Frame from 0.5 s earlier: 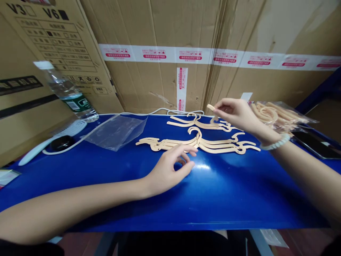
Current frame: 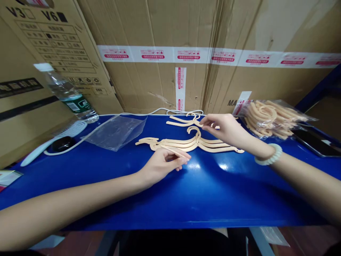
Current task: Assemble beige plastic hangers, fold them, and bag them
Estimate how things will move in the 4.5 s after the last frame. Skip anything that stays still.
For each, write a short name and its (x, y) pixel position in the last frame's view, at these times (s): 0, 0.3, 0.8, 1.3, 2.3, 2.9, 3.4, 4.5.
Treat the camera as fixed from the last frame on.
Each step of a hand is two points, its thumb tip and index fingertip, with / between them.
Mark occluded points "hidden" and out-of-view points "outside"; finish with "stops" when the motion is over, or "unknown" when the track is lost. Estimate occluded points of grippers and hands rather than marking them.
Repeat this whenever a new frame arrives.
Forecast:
beige folding plastic hanger: (195, 123) (195, 123) (206, 115) (218, 133) (207, 138) (201, 140) (200, 147) (198, 145)
small beige hanger end piece: (176, 151) (163, 141) (150, 139) (150, 136) (148, 138) (151, 156) (149, 149) (150, 148)
left hand: (192, 159)/(189, 163) (180, 150)/(177, 152) (170, 141)/(164, 144) (167, 140)/(159, 143) (166, 145)/(157, 146) (184, 189)/(192, 188) (184, 188)/(188, 169) (183, 187)/(189, 163)
right hand: (203, 127)/(200, 128) (210, 127)/(208, 128) (219, 127)/(218, 125) (225, 140)/(224, 138) (222, 146)/(217, 145) (221, 150)/(221, 150) (219, 153)/(219, 156) (220, 147)/(217, 150)

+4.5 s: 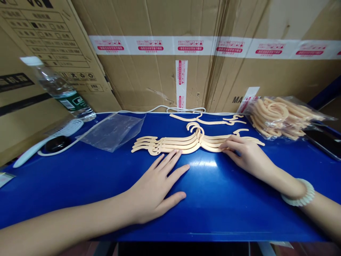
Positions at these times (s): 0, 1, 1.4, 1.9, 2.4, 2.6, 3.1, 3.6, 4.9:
small beige hanger end piece: (236, 117) (236, 117) (236, 117) (236, 117) (236, 117) (236, 117) (236, 117) (228, 115) (171, 149)
left hand: (183, 193)/(190, 167) (183, 191)/(189, 166) (183, 189)/(189, 167) (181, 181)/(187, 162) (181, 182)/(188, 166) (181, 182)/(189, 166) (181, 181)/(188, 168) (181, 181)/(189, 170) (178, 160)/(176, 167)
right hand: (224, 148)/(220, 151) (226, 150)/(224, 153) (226, 150)/(225, 153) (225, 153)/(224, 156) (224, 153)/(224, 157) (225, 153)/(226, 156) (238, 121)/(234, 120) (223, 120)/(227, 118) (187, 124)/(186, 126)

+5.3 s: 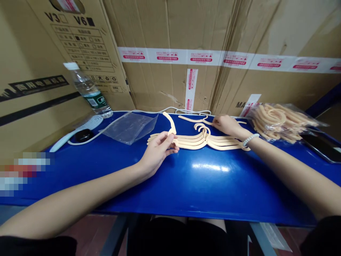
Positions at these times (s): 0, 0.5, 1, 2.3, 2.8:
beige folding plastic hanger: (204, 122) (209, 126) (219, 132) (218, 137) (214, 138)
small beige hanger end piece: (172, 127) (158, 130) (161, 130) (158, 130) (165, 150)
left hand: (178, 133)/(177, 138) (175, 131)/(170, 132) (178, 132)/(174, 135) (177, 136)/(167, 138) (194, 187)/(202, 182)
right hand: (213, 123)/(214, 125) (227, 134)/(227, 134) (229, 140)/(228, 138) (224, 148)/(223, 146) (223, 147)/(228, 148)

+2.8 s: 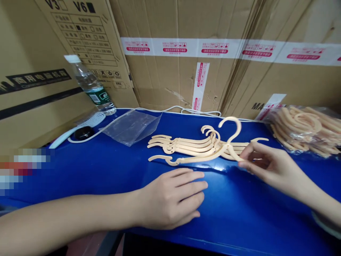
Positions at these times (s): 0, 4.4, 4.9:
beige folding plastic hanger: (226, 146) (208, 137) (208, 137)
small beige hanger end piece: (165, 159) (165, 133) (165, 133)

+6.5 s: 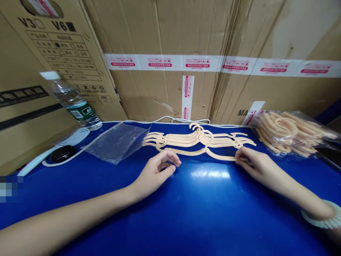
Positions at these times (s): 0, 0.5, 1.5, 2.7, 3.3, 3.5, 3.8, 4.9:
beige folding plastic hanger: (206, 149) (220, 125) (200, 146) (197, 171) (200, 165) (201, 164) (200, 163) (196, 173)
small beige hanger end piece: (156, 146) (164, 131) (166, 155) (184, 152) (195, 146) (196, 145) (194, 144) hidden
left hand: (177, 167)/(178, 163) (176, 156)/(176, 147) (178, 162)/(180, 152) (187, 168)/(175, 163) (189, 178)/(196, 164) (190, 179)/(197, 162) (191, 182)/(198, 159) (189, 192)/(201, 167)
right hand: (237, 159)/(239, 161) (244, 152)/(244, 149) (252, 163)/(235, 154) (214, 198)/(200, 177) (216, 200)/(201, 175) (217, 203)/(201, 174) (217, 200)/(203, 174) unknown

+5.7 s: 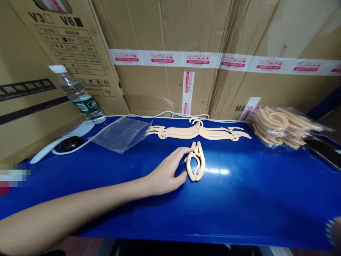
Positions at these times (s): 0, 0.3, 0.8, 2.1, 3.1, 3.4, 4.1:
beige folding plastic hanger: (199, 135) (199, 135) (199, 135) (207, 134) stops
small beige hanger end piece: (158, 134) (158, 134) (158, 134) (166, 134) stops
left hand: (185, 171)/(196, 151) (184, 170)/(194, 156) (186, 170)/(194, 157) (185, 164)/(189, 155) (183, 163)/(188, 154) stops

